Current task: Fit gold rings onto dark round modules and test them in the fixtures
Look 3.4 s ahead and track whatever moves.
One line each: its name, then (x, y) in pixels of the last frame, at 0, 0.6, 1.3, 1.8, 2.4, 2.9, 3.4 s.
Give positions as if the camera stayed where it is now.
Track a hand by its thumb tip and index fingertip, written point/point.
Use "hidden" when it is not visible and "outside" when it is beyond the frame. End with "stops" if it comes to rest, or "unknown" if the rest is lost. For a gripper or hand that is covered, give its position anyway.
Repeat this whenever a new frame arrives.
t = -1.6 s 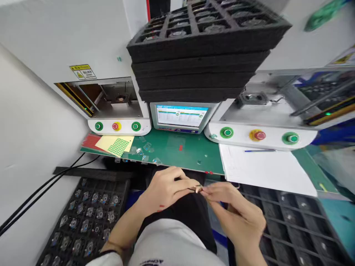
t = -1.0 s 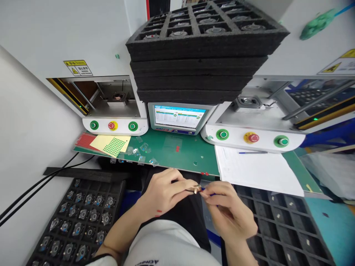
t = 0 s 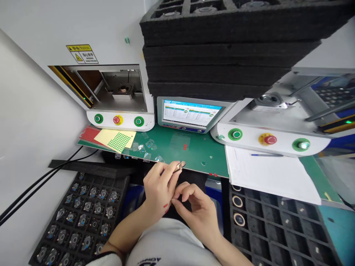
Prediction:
round black module with gold ring: (180, 166) (134, 171) (136, 171) (161, 158) (160, 153) (170, 164) (173, 167)
clear protective film with blue tab: hidden (155, 144) (152, 139) (161, 144) (169, 141) (168, 167) (173, 168)
left hand: (177, 170)/(181, 164) (134, 168)/(134, 168) (139, 168)/(140, 170) (168, 155)/(167, 155) (166, 149)/(165, 152) (164, 157)/(173, 160) (177, 165)/(177, 162)
right hand: (173, 199)/(183, 206) (153, 141)/(155, 141) (149, 134)/(151, 133) (164, 136)/(165, 135) (173, 137)/(177, 138) (173, 167)/(181, 160) (179, 168)/(187, 159)

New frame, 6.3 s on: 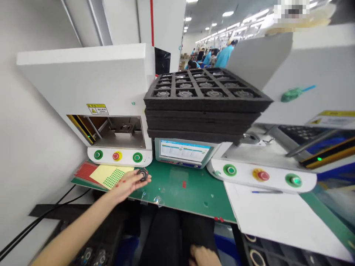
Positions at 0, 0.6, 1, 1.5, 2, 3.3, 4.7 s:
round black module with gold ring: (143, 174) outside outside outside outside (214, 246) (143, 210)
left hand: (146, 173)/(148, 174) outside/(235, 262) outside outside outside (195, 241)/(202, 229) (143, 208)/(141, 202)

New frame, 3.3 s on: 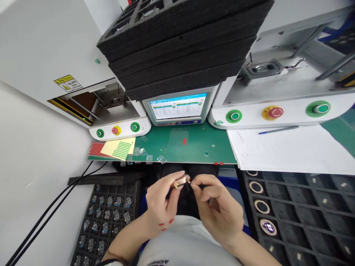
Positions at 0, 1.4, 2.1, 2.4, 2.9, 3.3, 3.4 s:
round black module with gold ring: (181, 181) (130, 168) (146, 172) (156, 182) (157, 182) (194, 191) (221, 191)
clear protective film with blue tab: (162, 159) (160, 160) (165, 162) (162, 182) (162, 182) (188, 191) (215, 190)
left hand: (175, 181)/(181, 172) (134, 167)/(135, 163) (150, 170)/(154, 170) (158, 171)/(167, 180) (161, 174)/(169, 180) (192, 181)/(191, 176) (200, 180)/(197, 177)
right hand: (197, 188)/(203, 205) (160, 167)/(160, 163) (169, 167)/(163, 166) (168, 187)/(161, 185) (171, 191)/(162, 186) (200, 201)/(194, 193) (226, 204)/(220, 196)

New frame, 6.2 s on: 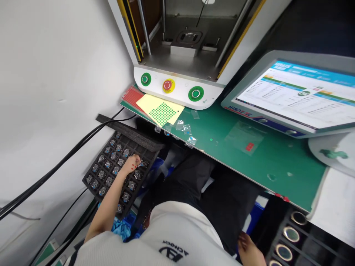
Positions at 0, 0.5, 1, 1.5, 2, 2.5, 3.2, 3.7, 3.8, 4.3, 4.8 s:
clear protective film with blue tab: (140, 163) (208, 172) (222, 157) stops
clear protective film with blue tab: hidden hidden hidden hidden hidden (129, 158) (131, 160) (158, 163) (174, 170) (222, 178) (233, 162)
left hand: (144, 160)/(143, 159) (208, 167)/(204, 168) (215, 157)/(225, 159) (191, 164)/(197, 165) (136, 156)/(135, 153) (135, 159)/(135, 155) (138, 157)/(137, 154) (161, 163)/(159, 164) (177, 171)/(175, 172) (240, 181)/(238, 185) (259, 167)/(252, 166)
right hand: (240, 238)/(238, 236) (205, 174)/(205, 170) (213, 153)/(209, 152) (228, 177)/(220, 182) (225, 198)/(222, 204) (227, 199)/(221, 204) (231, 201)/(222, 204) (231, 201)/(217, 196) (223, 198)/(210, 187) (230, 180)/(225, 182) (242, 164)/(234, 166)

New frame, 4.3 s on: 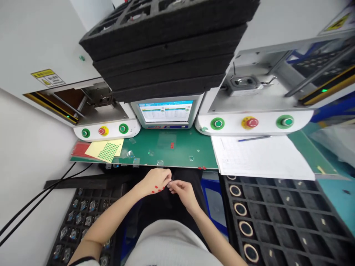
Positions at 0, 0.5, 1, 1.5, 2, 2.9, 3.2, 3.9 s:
round black module with gold ring: (114, 209) (114, 209) (114, 209) (114, 209) (114, 209) (114, 209) (114, 212) (130, 213)
clear protective film with blue tab: (170, 183) (175, 165) (165, 164) stops
left hand: (168, 179)/(168, 182) (180, 162)/(177, 163) (174, 167)/(175, 165) (159, 218)/(161, 213) (157, 238)/(156, 227) (154, 206)/(151, 201) (119, 206)/(118, 207) (129, 215)/(123, 205)
right hand: (167, 181)/(167, 185) (175, 164)/(174, 168) (183, 186)/(179, 183) (167, 245)/(162, 250) (161, 254)/(159, 261) (169, 237)/(166, 239) (175, 222)/(174, 223) (147, 219)/(150, 206)

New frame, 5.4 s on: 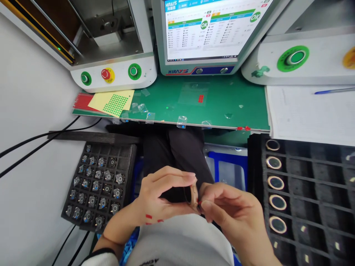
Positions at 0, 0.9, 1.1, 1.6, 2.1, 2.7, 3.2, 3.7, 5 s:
round black module with gold ring: (191, 195) (198, 177) (191, 170) (188, 177) (194, 187) (201, 185) (196, 178) (192, 184) (207, 105)
left hand: (202, 215)/(201, 180) (194, 195)/(203, 166) (185, 166)/(200, 169) (189, 172)/(196, 182) (198, 190)/(210, 189) (205, 189)/(216, 194) (190, 171)/(202, 180) (185, 170)/(197, 194) (172, 158)/(174, 160)
right hand: (197, 200)/(203, 214) (227, 181)/(222, 186) (226, 173)/(227, 181) (205, 179)/(202, 169) (199, 182)/(189, 175) (211, 188)/(198, 171) (189, 187)/(198, 170) (184, 197)/(192, 168) (201, 114)/(210, 106)

